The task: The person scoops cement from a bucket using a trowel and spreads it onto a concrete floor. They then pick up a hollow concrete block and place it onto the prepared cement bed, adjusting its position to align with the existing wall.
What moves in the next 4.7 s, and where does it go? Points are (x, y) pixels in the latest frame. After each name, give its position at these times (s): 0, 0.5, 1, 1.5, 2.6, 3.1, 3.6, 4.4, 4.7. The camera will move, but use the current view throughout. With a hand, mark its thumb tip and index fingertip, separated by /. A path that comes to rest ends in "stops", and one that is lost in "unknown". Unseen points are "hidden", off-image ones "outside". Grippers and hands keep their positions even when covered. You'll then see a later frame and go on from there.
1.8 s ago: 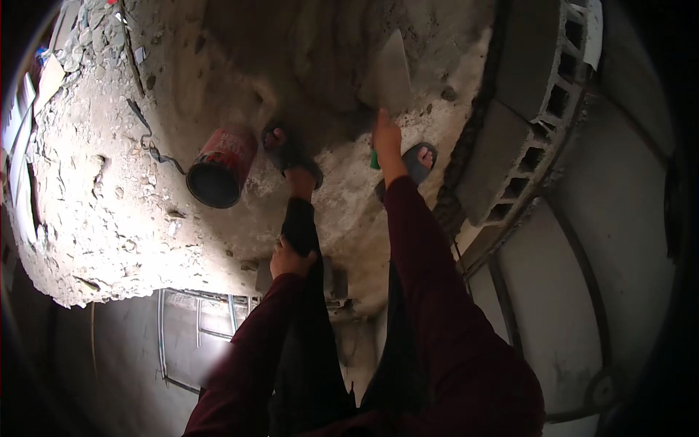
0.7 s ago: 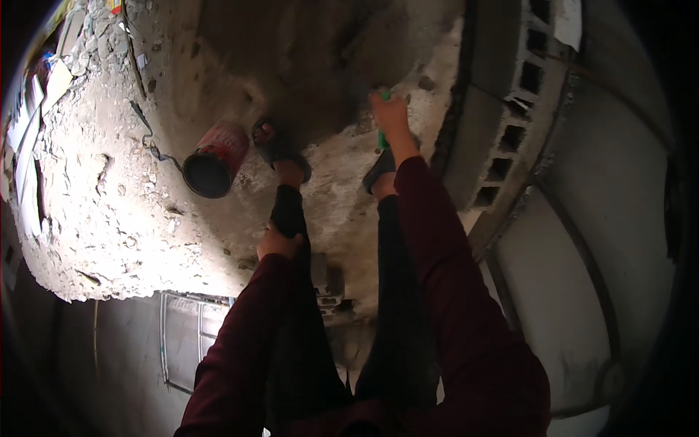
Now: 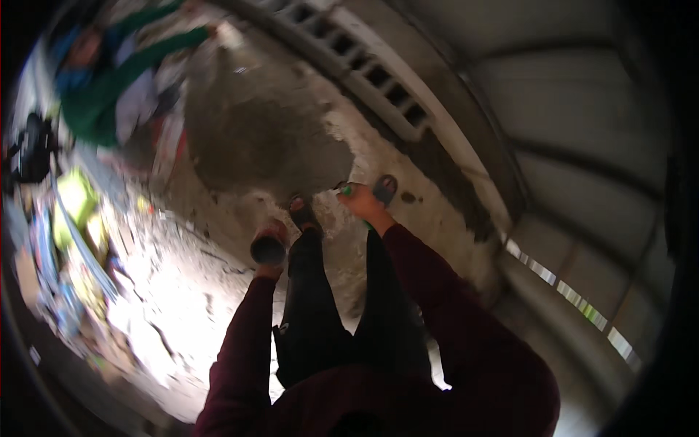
green-handled trowel: (333, 177) (398, 251) (454, 280) (472, 279) (481, 255) (482, 259) (488, 267) (472, 257) (482, 251)
left hand: (288, 266)/(277, 263) (301, 263)/(287, 257) (406, 273)/(398, 257) (427, 247)/(423, 228) (426, 278)/(422, 261) (429, 278)/(426, 266) stops
right hand: (343, 197)/(348, 197) (395, 273)/(399, 273) (446, 293)/(439, 297) (464, 280)/(460, 283) (477, 259)/(475, 259) (478, 262)/(475, 265) (478, 269)/(477, 269) (463, 257)/(462, 258) (476, 251)/(474, 251)

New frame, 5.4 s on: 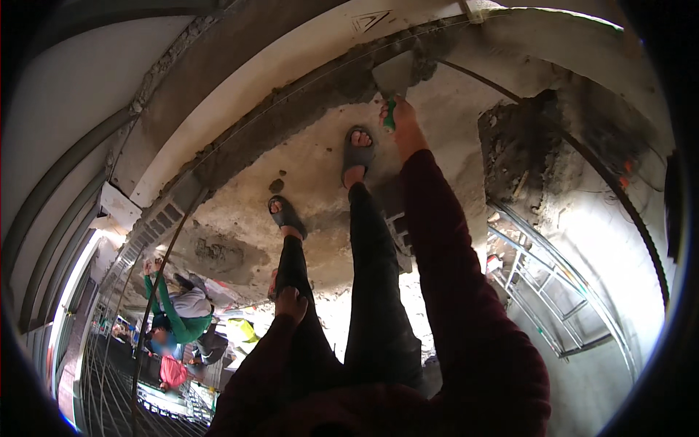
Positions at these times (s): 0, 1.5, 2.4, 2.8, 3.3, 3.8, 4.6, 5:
green-handled trowel: (393, 79) (298, 157) (324, 262) (223, 288) (249, 233) (231, 255) (223, 240) (237, 232)
left hand: (302, 299)/(295, 294) (310, 311)/(299, 299) (293, 345)/(300, 336) (292, 345)/(298, 337) (281, 326)/(283, 320) (273, 335)/(274, 331) stops
right hand: (396, 98)/(383, 105) (320, 166)/(314, 177) (354, 285)/(363, 276) (243, 304)/(246, 294) (261, 242)/(259, 233) (237, 259)/(240, 259) (235, 248)/(235, 241) (247, 239)/(250, 235)

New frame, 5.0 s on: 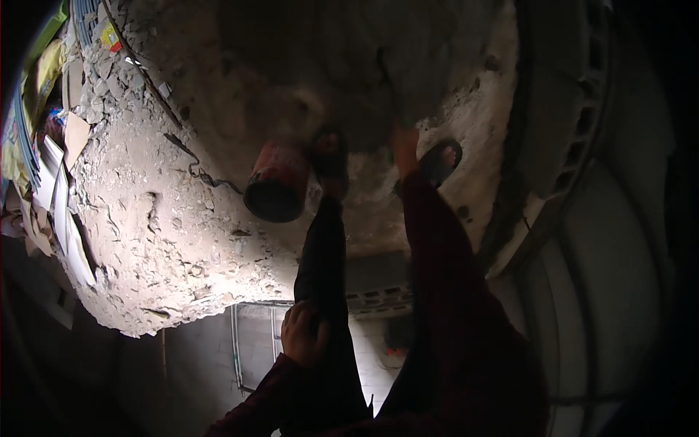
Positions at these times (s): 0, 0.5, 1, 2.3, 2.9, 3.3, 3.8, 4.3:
green-handled trowel: (408, 103) (415, 64) (433, 171) (452, 333) (452, 307) (463, 291) (472, 293) (475, 294)
left hand: (325, 323)/(318, 312) (322, 324)/(316, 315) (311, 303)/(298, 288) (464, 299)/(470, 276) (445, 327)/(456, 312) (433, 338)/(446, 323) (437, 343)/(448, 331) (439, 339)/(451, 326)
right hand: (392, 121)/(393, 125) (393, 81)/(398, 91) (422, 203)/(423, 197) (439, 341)/(434, 344) (446, 309)/(443, 312) (457, 292)/(455, 294) (469, 297)/(467, 299) (467, 305)/(463, 302)

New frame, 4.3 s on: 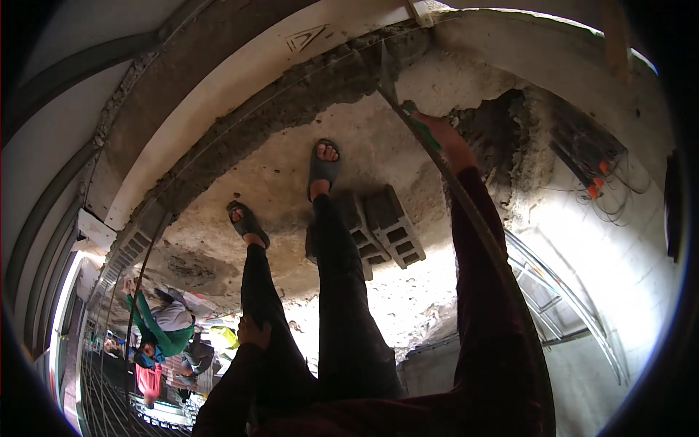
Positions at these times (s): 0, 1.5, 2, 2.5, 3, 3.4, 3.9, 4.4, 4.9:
green-handled trowel: (390, 84) (398, 94) (446, 73) (453, 73) (425, 71) (443, 77) (404, 128) (270, 255) (220, 315)
left hand: (269, 324)/(248, 315) (270, 321)/(250, 313) (271, 321)/(253, 314) (271, 321)/(253, 313) (272, 320)/(253, 314) (273, 320)/(254, 314) (282, 318)/(266, 312) (294, 330)/(276, 314) (277, 340)/(262, 327)
right hand: (421, 108)/(413, 118) (420, 111)/(426, 116) (456, 99)/(465, 102) (463, 95)/(469, 98) (440, 92)/(446, 95) (461, 97)/(470, 101) (416, 140)/(414, 148) (305, 226)/(309, 230) (246, 289)/(251, 288)

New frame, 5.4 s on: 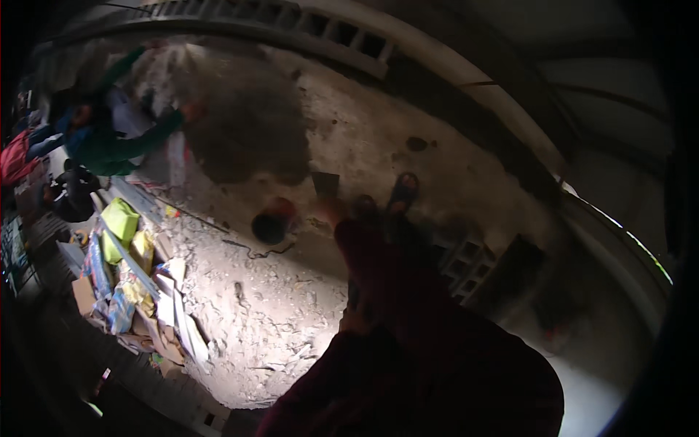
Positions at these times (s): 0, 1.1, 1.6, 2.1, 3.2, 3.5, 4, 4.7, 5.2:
green-handled trowel: (327, 186) (261, 172) (253, 176) (309, 146) hidden hidden hidden hidden hidden
hollow concrete block: (429, 239) (429, 239) (429, 239) (429, 239) (405, 241) (389, 214) (381, 191) (390, 193) (386, 203)
left hand: (378, 316)/(362, 291) (358, 322)/(345, 298) (337, 326)/(328, 300) (345, 313)/(349, 283) (321, 325)/(317, 302) (322, 328)/(314, 307) (324, 319)/(313, 299) (359, 172)/(347, 168) (349, 168)/(337, 175)
right hand: (315, 209)/(317, 209) (236, 189)/(234, 185) (222, 196)/(222, 191) (384, 237)/(388, 233) (400, 259)/(403, 252) (387, 234)/(393, 225) (392, 194)/(400, 178) (424, 224)/(428, 217) (432, 205)/(431, 213)

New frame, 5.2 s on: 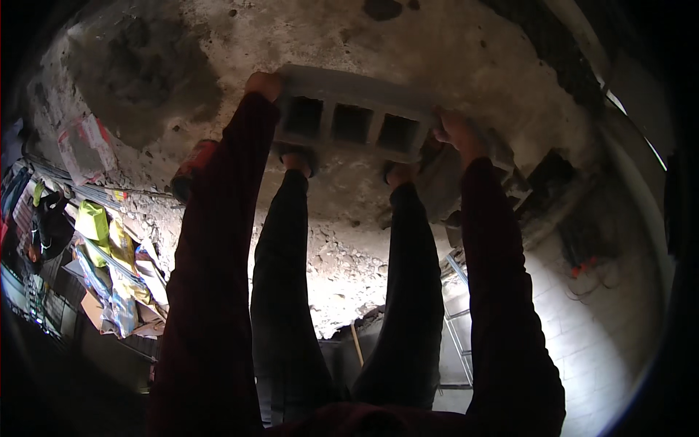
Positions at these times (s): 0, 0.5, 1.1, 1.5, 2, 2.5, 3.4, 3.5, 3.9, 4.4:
hollow concrete block: (354, 113) (357, 118) (365, 154) (397, 420) hidden hidden hidden hidden hidden hidden
left hand: (281, 70)/(269, 85) (302, 123)/(285, 101) (285, 197)/(262, 178) unknown
right hand: (434, 108)/(435, 119) (404, 144)/(438, 133) (446, 194)/(450, 182) (558, 389)/(538, 377) unknown

